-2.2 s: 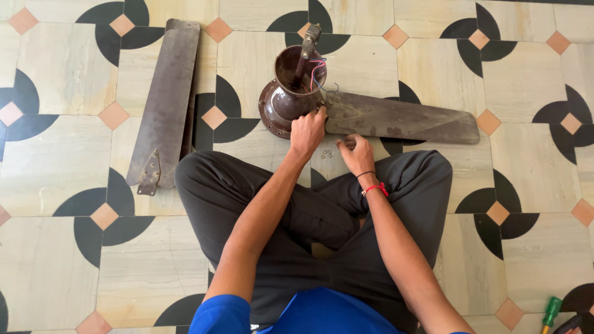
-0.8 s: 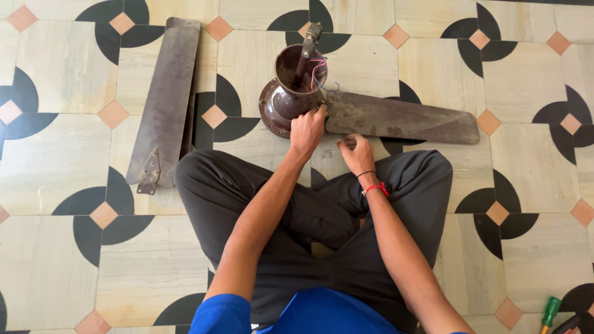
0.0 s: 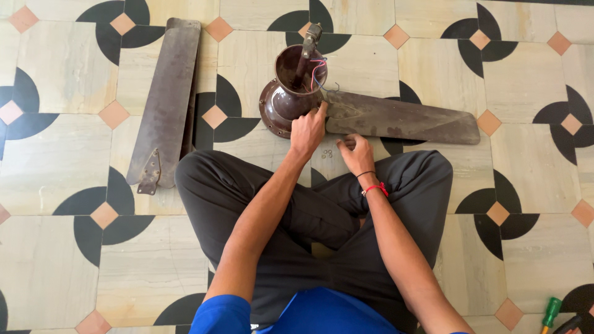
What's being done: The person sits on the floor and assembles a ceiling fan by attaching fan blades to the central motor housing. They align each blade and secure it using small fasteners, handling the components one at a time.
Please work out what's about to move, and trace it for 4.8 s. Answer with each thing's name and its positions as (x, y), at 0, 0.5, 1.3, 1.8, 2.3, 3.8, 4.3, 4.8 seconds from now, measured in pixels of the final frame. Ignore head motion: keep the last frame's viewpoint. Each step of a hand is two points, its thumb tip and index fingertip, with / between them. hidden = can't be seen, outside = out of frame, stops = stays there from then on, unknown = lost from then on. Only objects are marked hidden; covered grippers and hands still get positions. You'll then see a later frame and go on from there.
left hand: (319, 117)/(322, 104) (320, 117)/(323, 105) (327, 115)/(322, 104) (319, 118)/(323, 105) (326, 113)/(321, 113) (333, 118)/(326, 114) (340, 126)/(333, 128) (336, 131)/(331, 134)
right hand: (338, 141)/(345, 140) (338, 141)/(345, 139) (337, 141)/(345, 138) (337, 141)/(344, 139) (337, 141)/(344, 139) (338, 137)/(343, 130) (342, 133)/(342, 126) (338, 135)/(337, 130)

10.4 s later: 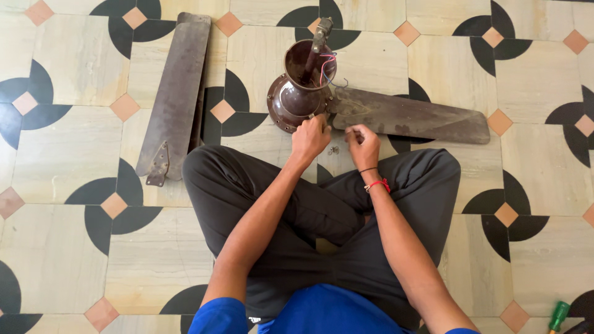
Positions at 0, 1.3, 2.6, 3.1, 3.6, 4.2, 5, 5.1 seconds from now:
left hand: (328, 128)/(324, 127) (330, 148)/(332, 139) (333, 141)/(332, 139) (333, 135)/(330, 135) (334, 136)/(330, 137) (334, 138)/(333, 134) (332, 139)/(330, 137) (328, 138)/(328, 136)
right hand: (346, 131)/(346, 131) (337, 139)/(341, 135) (339, 136)/(339, 136) (338, 138)/(337, 132) (336, 140)/(335, 133) (339, 135)/(336, 136) (337, 135)/(336, 142) (337, 135)/(336, 142)

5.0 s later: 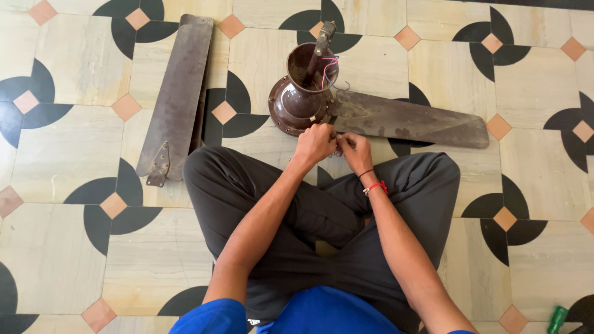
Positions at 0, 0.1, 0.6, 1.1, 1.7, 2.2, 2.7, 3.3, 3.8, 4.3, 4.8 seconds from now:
left hand: (333, 141)/(331, 138) (329, 140)/(328, 138) (301, 140)/(303, 137) (298, 140)/(300, 138) (301, 150)/(302, 144) (291, 155)/(291, 145) (292, 153)/(293, 147) (292, 154)/(291, 144) (294, 153)/(293, 148) (298, 152)/(295, 151) (298, 150)/(294, 157)
right hand: (338, 136)/(336, 144) (338, 137)/(336, 144) (336, 139)/(336, 144) (337, 139)/(336, 143) (336, 139)/(335, 143) (320, 156)/(316, 145) (299, 172)/(296, 156) (295, 171)/(294, 161) stops

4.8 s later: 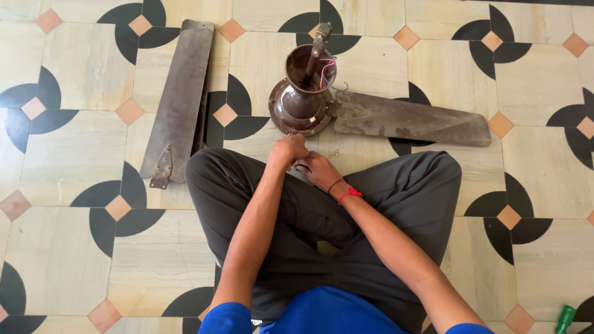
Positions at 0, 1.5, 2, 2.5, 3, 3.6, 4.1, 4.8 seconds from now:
left hand: (300, 152)/(297, 159) (298, 153)/(298, 157) (303, 149)/(302, 148) (305, 137)/(306, 139) (302, 109)/(289, 104) (308, 98)/(301, 84) (311, 94)/(300, 86) (310, 99)/(303, 94)

